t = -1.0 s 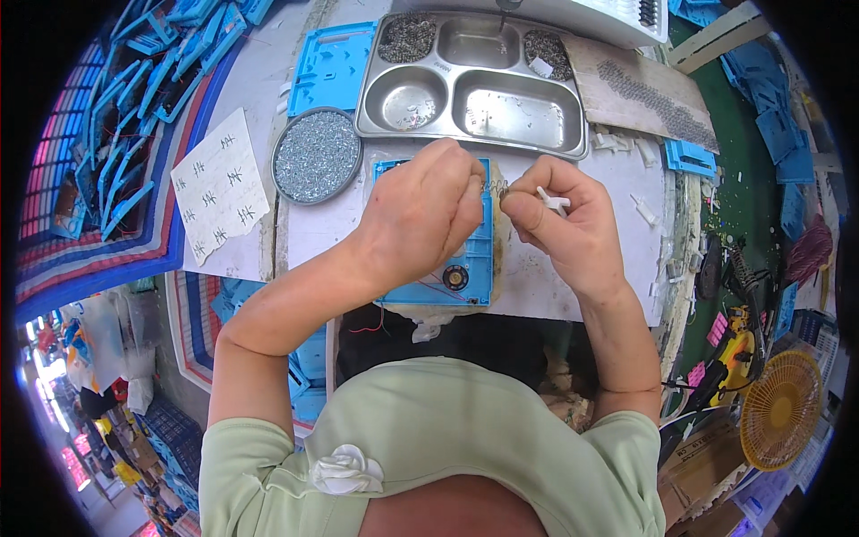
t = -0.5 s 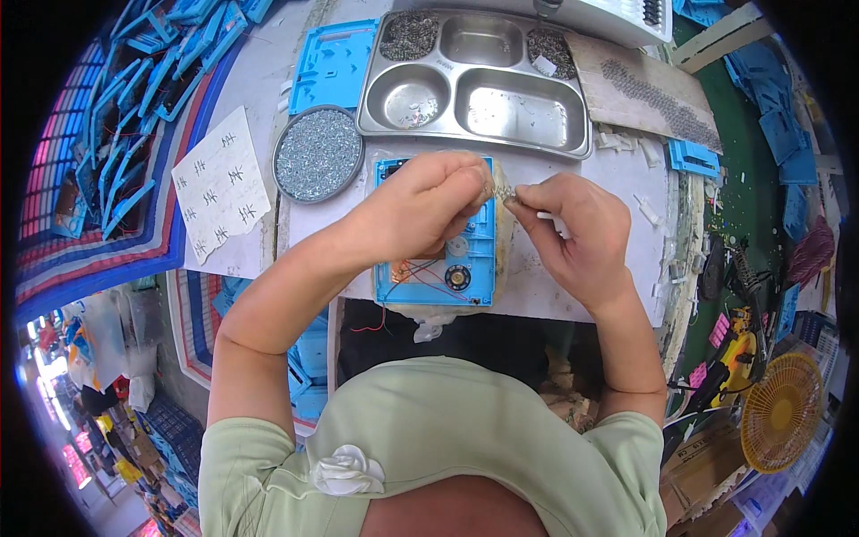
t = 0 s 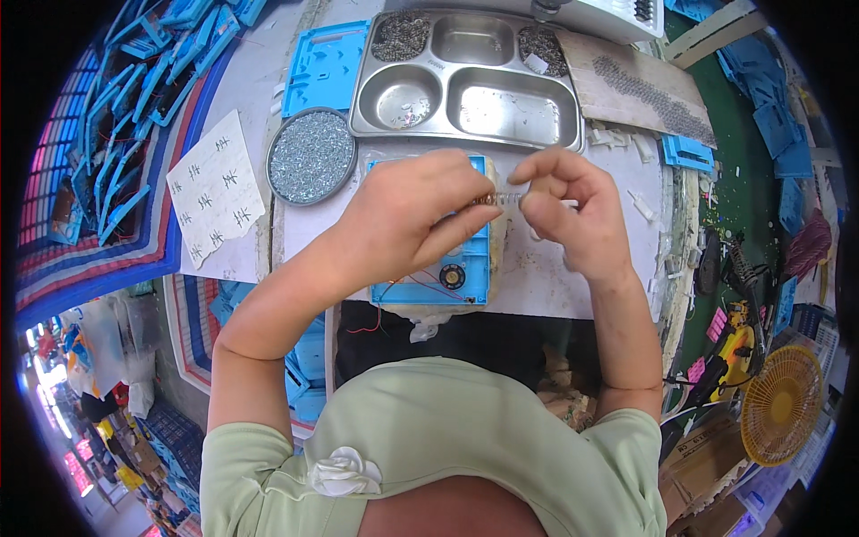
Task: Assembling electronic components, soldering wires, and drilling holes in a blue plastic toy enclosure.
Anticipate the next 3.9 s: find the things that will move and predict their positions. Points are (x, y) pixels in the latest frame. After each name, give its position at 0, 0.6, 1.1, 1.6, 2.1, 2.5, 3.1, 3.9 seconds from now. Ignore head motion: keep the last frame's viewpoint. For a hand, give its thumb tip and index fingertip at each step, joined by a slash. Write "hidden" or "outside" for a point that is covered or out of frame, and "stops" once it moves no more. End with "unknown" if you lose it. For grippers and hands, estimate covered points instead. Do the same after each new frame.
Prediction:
white plastic lever piece: (568, 204) (549, 215) (538, 199) (527, 183) (515, 167) (521, 108) (480, 270) (463, 303)
small metal springs: (497, 200) (486, 193) (465, 193) (443, 192) (460, 149) hidden hidden hidden
left hand: (494, 212)/(479, 199) (469, 174)/(474, 222) (485, 176)/(453, 224) (468, 162)/(425, 220) (446, 148)/(444, 152) (446, 193)/(418, 194) (449, 256)/(455, 257) (445, 300)/(452, 292)
right hand: (515, 201)/(518, 201) (498, 205)/(511, 192) (486, 224)/(490, 212) (476, 204)/(467, 195) (462, 175)/(472, 159) (516, 112)/(522, 98) (478, 233)/(447, 211) (489, 322)/(485, 290)

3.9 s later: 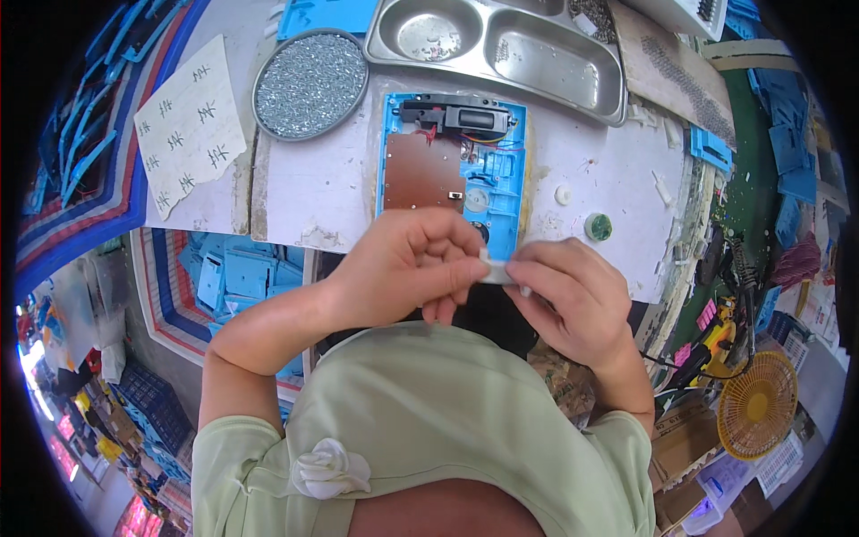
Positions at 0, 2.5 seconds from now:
white plastic lever piece: (495, 271) (504, 202)
left hand: (470, 265)/(477, 256) (460, 196)/(467, 164)
right hand: (514, 292)/(523, 259) (687, 190)/(689, 177)

